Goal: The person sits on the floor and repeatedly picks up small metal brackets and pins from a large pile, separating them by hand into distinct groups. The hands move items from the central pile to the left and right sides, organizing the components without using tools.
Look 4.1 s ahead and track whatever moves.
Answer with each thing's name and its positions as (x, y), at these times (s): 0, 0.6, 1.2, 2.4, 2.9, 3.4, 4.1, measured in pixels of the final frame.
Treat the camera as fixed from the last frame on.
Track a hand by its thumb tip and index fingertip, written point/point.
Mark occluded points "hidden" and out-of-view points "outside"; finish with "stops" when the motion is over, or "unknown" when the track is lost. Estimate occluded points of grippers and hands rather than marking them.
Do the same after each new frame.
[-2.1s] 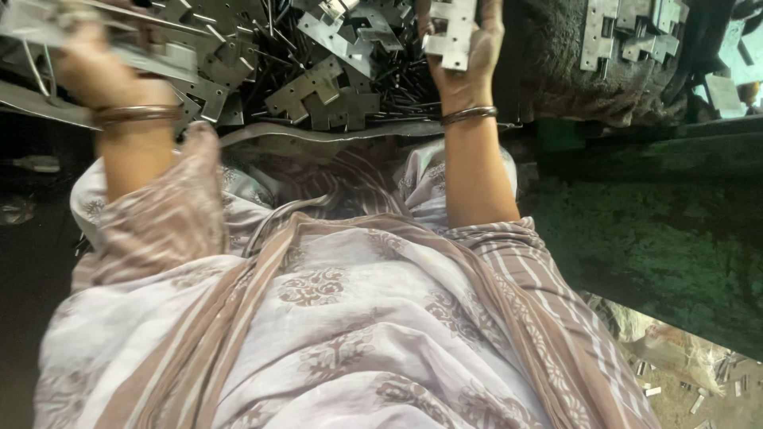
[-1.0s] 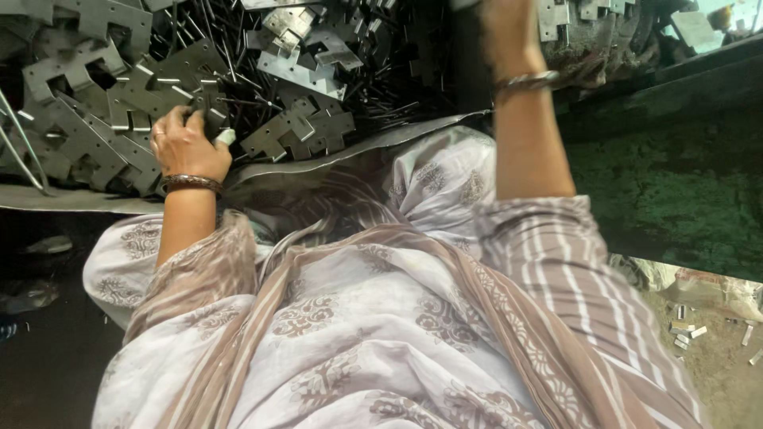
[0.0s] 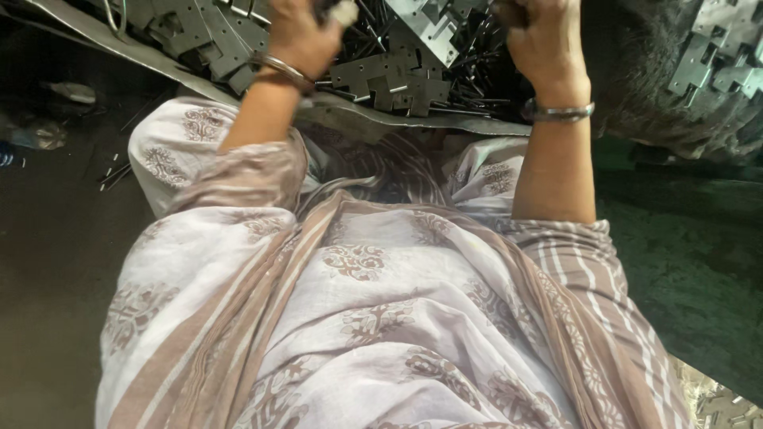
notched steel hinge plate: (505, 12) (497, 10) (488, 39) hidden hidden hidden hidden
long steel hinge plate: (324, 7) outside hidden (200, 10) hidden hidden hidden
steel hinge plate: hidden hidden hidden hidden hidden (278, 24) outside
left hand: (335, 15)/(327, 4) (368, 26)/(362, 15) unknown
right hand: (511, 10)/(499, 5) (521, 22)/(525, 18) (495, 44)/(502, 9) unknown

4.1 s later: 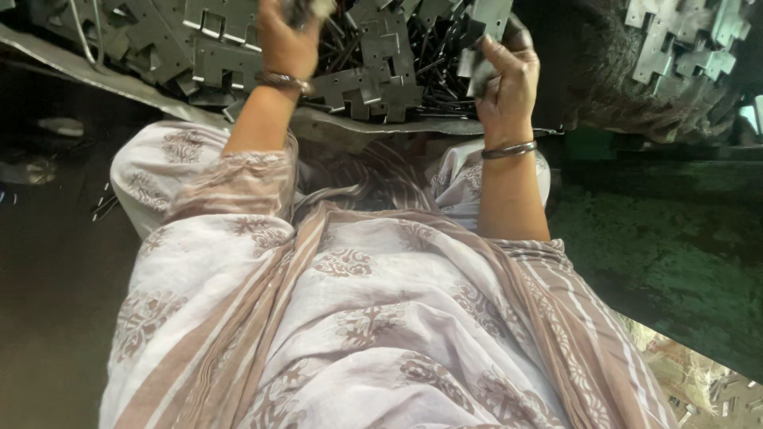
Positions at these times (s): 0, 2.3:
left hand: (314, 4)/outside (314, 29)/(299, 17)
right hand: (486, 41)/(504, 11) (384, 64)/(376, 23)

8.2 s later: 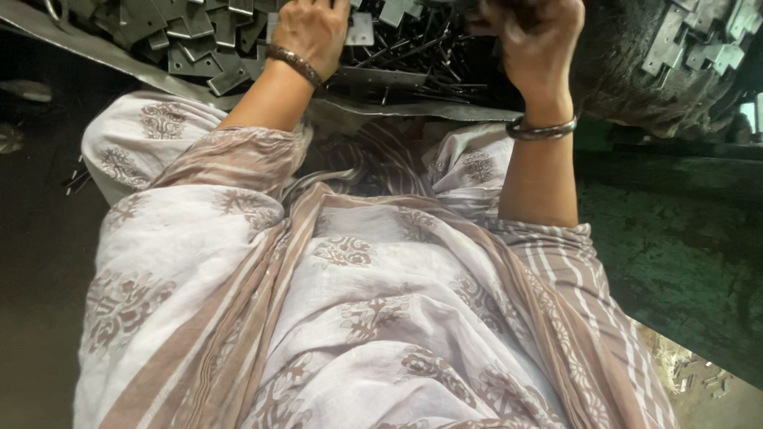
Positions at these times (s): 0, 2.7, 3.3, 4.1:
long steel hinge plate: (358, 29) hidden (281, 18) hidden
stack of notched hinge plates: hidden (411, 14) (438, 15) outside

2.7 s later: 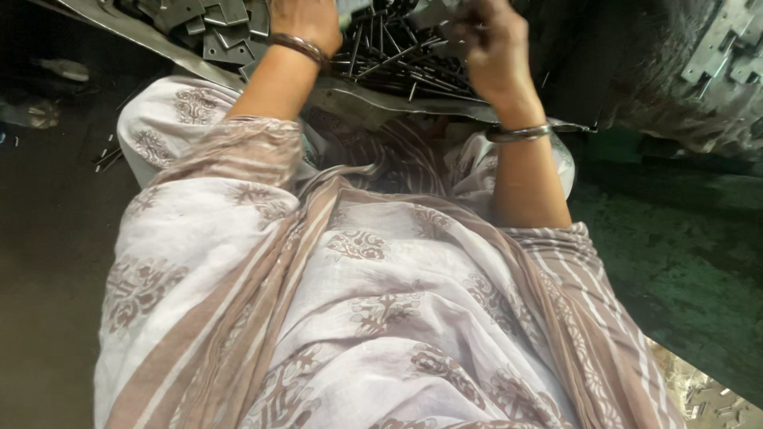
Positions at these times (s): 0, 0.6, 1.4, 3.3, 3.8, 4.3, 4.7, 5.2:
stack of notched hinge plates: (439, 13) (465, 16) outside (657, 87) hidden hidden hidden hidden
long steel hinge plate: hidden hidden hidden (310, 42) (317, 41) (340, 46) (357, 49) outside
shiny notched hinge plate: hidden outside outside outside outside outside outside (462, 20)
right hand: (463, 31)/(459, 16) (467, 36)/(472, 10) (472, 37)/outside (651, 68)/(683, 75) unknown

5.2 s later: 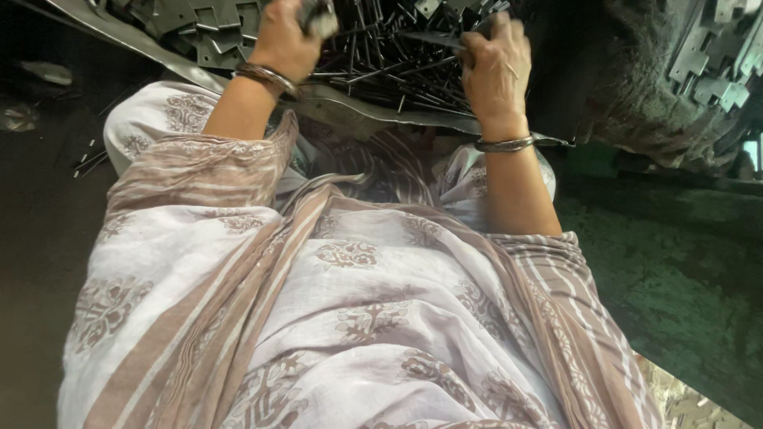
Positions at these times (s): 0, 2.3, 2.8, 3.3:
long steel hinge plate: (312, 14) (344, 24) (366, 55) (277, 19)
left hand: (325, 24)/(316, 2) (366, 55)/(347, 19) (331, 63)/(339, 44) outside

